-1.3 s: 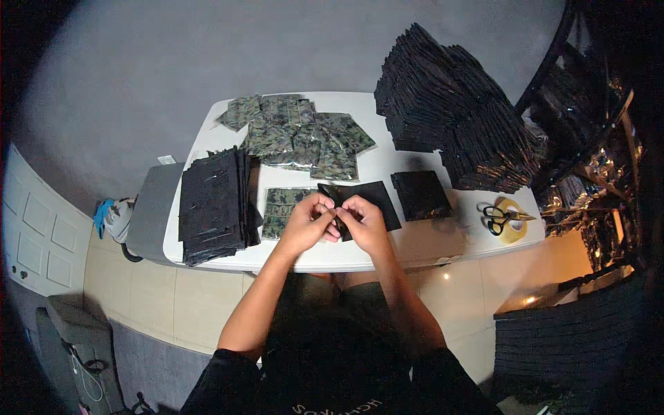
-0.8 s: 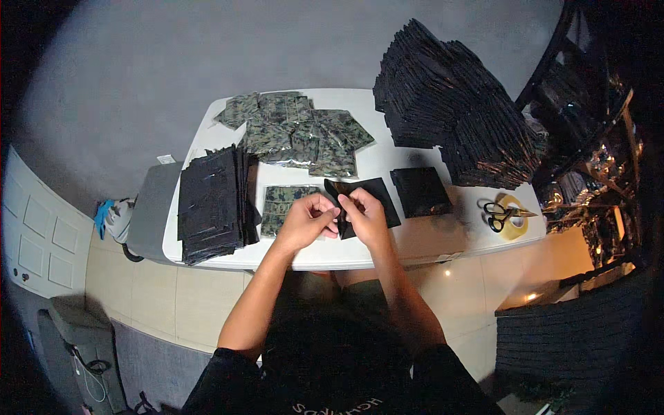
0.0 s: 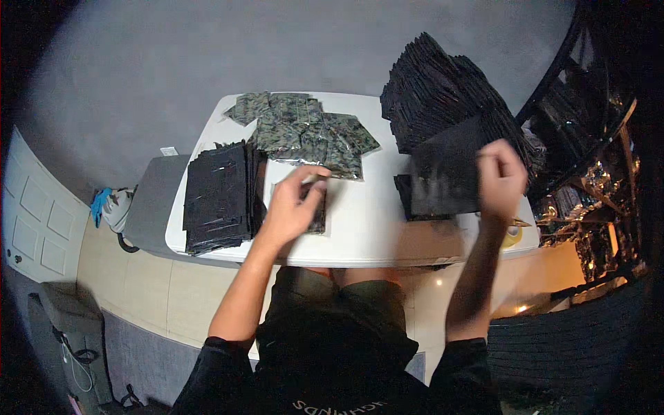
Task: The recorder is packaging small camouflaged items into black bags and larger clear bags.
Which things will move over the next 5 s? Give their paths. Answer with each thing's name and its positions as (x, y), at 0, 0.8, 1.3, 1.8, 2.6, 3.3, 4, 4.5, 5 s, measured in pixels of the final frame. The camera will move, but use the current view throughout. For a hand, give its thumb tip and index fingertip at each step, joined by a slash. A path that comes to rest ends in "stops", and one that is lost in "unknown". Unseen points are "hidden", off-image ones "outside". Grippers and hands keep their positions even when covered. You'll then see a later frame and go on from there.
black plastic mailer bag: (448, 169) (371, 213) (373, 211) (374, 212) (373, 211) (373, 211) (373, 203) (375, 195) (372, 196)
camouflage item in clear wrap: (301, 207) (296, 210) (297, 208) (306, 207) (312, 222) (308, 224) (315, 222) (313, 216) (314, 214)
left hand: (321, 186)/(325, 176) (320, 216)/(322, 188) (305, 197)/(303, 180) (298, 180)/(297, 177) (316, 205)/(324, 199) (310, 210)/(298, 186) (303, 224)/(303, 213) (304, 216)/(310, 209) (309, 211)/(315, 207)
right hand: (477, 151)/(477, 160) (336, 209)/(344, 211) (336, 207)/(342, 210) (336, 207)/(341, 211) (332, 211)/(340, 212) (330, 216)/(338, 216) (337, 211)/(344, 209) (327, 209)/(335, 208) (332, 207)/(339, 205)

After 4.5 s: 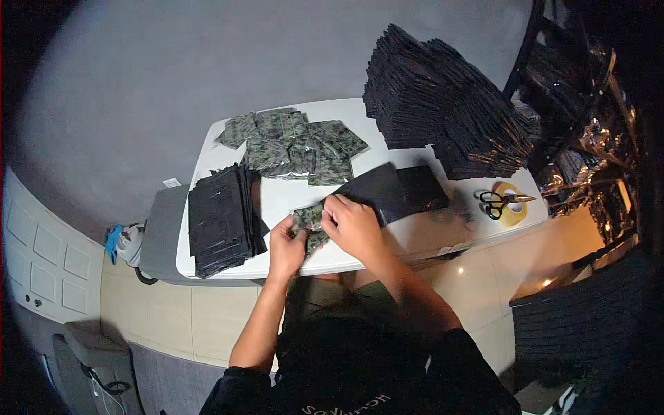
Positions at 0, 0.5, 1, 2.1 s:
black plastic mailer bag: (370, 196) (366, 197) (364, 197) (327, 208)
camouflage item in clear wrap: (314, 225) (315, 223) (318, 220) (308, 167)
left hand: (306, 226)/(311, 219) (310, 221)/(315, 216) (317, 221)/(317, 213) (295, 180)/(286, 152)
right hand: (325, 217)/(333, 214) (328, 214)/(335, 211) (323, 219)/(330, 214) (333, 182)/(334, 173)

